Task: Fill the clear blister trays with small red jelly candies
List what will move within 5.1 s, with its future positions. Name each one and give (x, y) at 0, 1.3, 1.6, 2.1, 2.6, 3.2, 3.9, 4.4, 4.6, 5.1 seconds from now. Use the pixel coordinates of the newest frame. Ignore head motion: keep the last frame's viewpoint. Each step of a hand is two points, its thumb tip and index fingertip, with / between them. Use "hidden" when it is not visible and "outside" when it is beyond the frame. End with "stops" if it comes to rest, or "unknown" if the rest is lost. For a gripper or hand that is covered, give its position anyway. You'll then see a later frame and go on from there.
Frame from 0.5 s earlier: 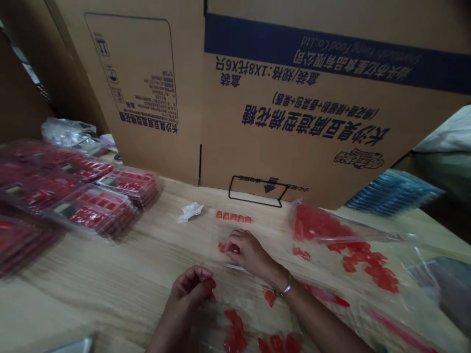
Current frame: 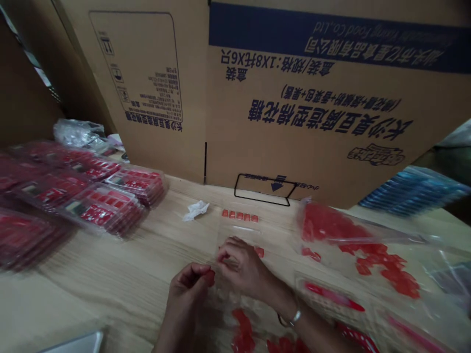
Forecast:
small red jelly candy: hidden (222, 251) (235, 244) stops
small red jelly candy: hidden hidden (228, 284) (230, 292) (226, 246) (228, 242) stops
small red jelly candy: hidden hidden hidden hidden hidden (280, 298) (271, 300) (264, 303) stops
clump of red jelly candies: hidden hidden hidden hidden hidden (242, 333) (242, 324) outside outside outside
left hand: (216, 274)/(208, 272) (219, 276)/(215, 274) (227, 285)/(228, 277) (228, 284)/(227, 299) (215, 274)/(212, 268) (242, 324)/(245, 330) (247, 323)/(248, 322) outside/(244, 347) outside/(252, 349) outside
right hand: (221, 265)/(218, 267) (223, 257)/(225, 263) (228, 287)/(231, 292) (230, 301)/(225, 292) (222, 249)/(224, 250) (284, 298)/(284, 308) (258, 311)/(254, 312) outside outside outside

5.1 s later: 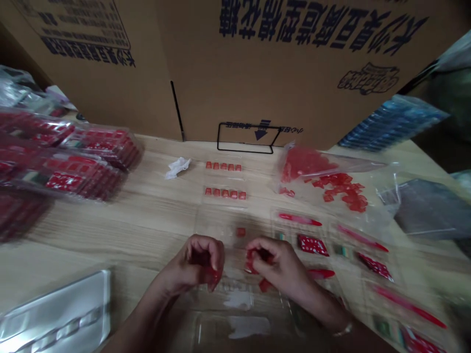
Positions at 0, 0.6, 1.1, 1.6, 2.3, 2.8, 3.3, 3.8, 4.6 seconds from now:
small red jelly candy: hidden (236, 255) (237, 261) (232, 247) (232, 229) stops
small red jelly candy: hidden hidden hidden hidden hidden (231, 230) (220, 231) stops
clump of red jelly candies: (211, 277) (240, 297) (240, 297) (240, 297) (240, 297) (240, 297) (240, 297) (244, 273) (254, 270)
left hand: (227, 276)/(218, 269) (244, 264)/(238, 257) (237, 267)/(239, 263) (228, 251)/(229, 245) (243, 265)/(253, 262) (205, 231)/(209, 233) (203, 232)/(208, 228) (249, 286)/(240, 272) (249, 291)/(246, 275)
right hand: (249, 263)/(241, 264) (244, 260)/(235, 263) (245, 267)/(241, 271) (236, 251)/(239, 254) (266, 252)/(264, 259) (241, 246)/(232, 244) (228, 245)/(224, 245) (249, 268)/(244, 267) (265, 261)/(267, 261)

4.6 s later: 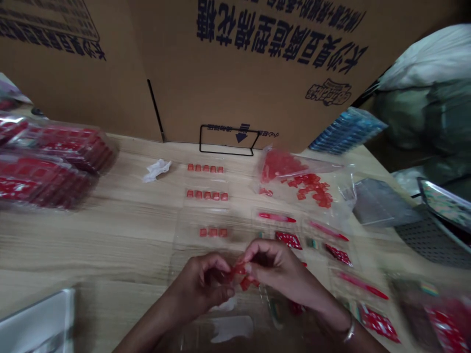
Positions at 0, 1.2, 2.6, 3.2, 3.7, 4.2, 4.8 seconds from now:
small red jelly candy: hidden (226, 262) (218, 267) (229, 272) (222, 253) (221, 256) (192, 235)
clump of red jelly candies: (237, 273) (224, 302) stops
left hand: (232, 294)/(230, 278) (228, 272)/(221, 266) (217, 252)/(209, 269) (204, 240)/(200, 257) (223, 256)/(221, 262) (218, 255)/(219, 262) (183, 231)/(181, 235)
right hand: (246, 262)/(249, 262) (234, 266)/(229, 271) (220, 274)/(217, 272) (224, 267)/(228, 266) (221, 262)/(219, 254) (220, 259)/(226, 259) (193, 239)/(190, 241)

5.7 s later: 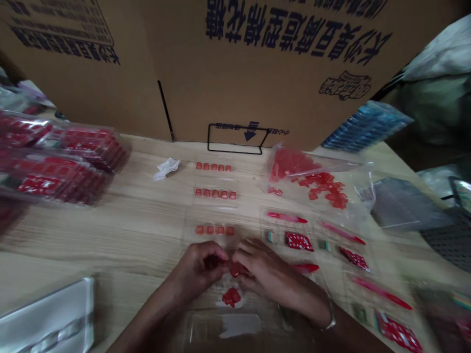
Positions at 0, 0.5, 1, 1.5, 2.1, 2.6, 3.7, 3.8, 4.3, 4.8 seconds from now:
small red jelly candy: (233, 268) (226, 260) (226, 262) (196, 235) (189, 230) stops
clump of red jelly candies: (231, 297) (231, 297) (231, 297) (231, 297) (231, 297) hidden hidden hidden outside hidden
left hand: (229, 268)/(229, 267) (234, 268)/(228, 264) (231, 274)/(223, 279) (195, 229)/(193, 240) (184, 232)/(190, 224) (225, 300)/(234, 308) unknown
right hand: (237, 273)/(233, 273) (238, 269)/(232, 277) (234, 270)/(229, 269) (202, 242)/(198, 240) (224, 267)/(224, 277) (237, 300)/(236, 299) unknown

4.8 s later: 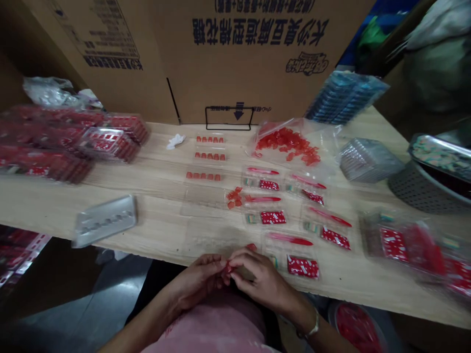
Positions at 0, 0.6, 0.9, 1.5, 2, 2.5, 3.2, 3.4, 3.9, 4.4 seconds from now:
small red jelly candy: (228, 267) (225, 245) (226, 246) (229, 246) stops
small red jelly candy: (251, 247) (250, 248) (249, 248) (248, 248) (235, 250) (220, 252) (219, 246) stops
small red jelly candy: hidden hidden hidden hidden hidden hidden hidden hidden (241, 200) (213, 244)
left hand: (228, 262)/(230, 273) (219, 249)/(223, 250) (223, 248)/(228, 245) (229, 255)/(238, 247) (223, 278)/(231, 273) (219, 253)/(222, 250) (219, 247)/(224, 246) (219, 248)/(224, 246) (220, 248)/(223, 245) (215, 249)/(208, 248)
right hand: (234, 272)/(227, 272) (229, 248)/(224, 250) (233, 246)/(228, 249) (251, 250)/(245, 252) (222, 273)/(226, 275) (221, 257)/(225, 261) (224, 246)/(224, 250) (226, 244)/(224, 247) (243, 205)/(240, 206) (216, 252)/(216, 249)

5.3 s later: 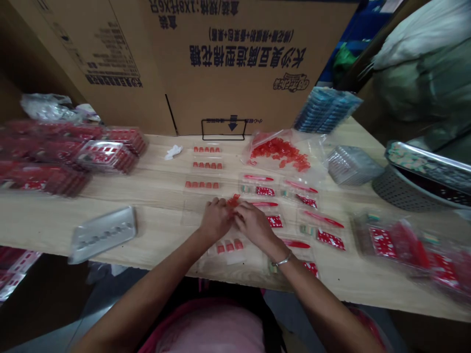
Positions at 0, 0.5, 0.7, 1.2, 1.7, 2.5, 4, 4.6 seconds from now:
small red jelly candy: hidden (220, 234) (208, 255) hidden hidden (210, 252) stops
small red jelly candy: hidden hidden hidden (235, 207) (220, 252) (205, 285) (200, 253) hidden
left hand: (228, 217)/(229, 219) (220, 233)/(218, 235) (207, 252)/(208, 258) (210, 257)/(215, 258) (218, 258)/(220, 257) (207, 290)/(208, 284) (197, 260)/(202, 254) (209, 233)/(210, 224)
right hand: (236, 217)/(231, 221) (220, 235)/(221, 233) (211, 257)/(210, 260) (239, 211)/(235, 216) (222, 255)/(224, 255) (209, 292)/(211, 286) (227, 207)/(227, 210) (229, 213)/(227, 215)

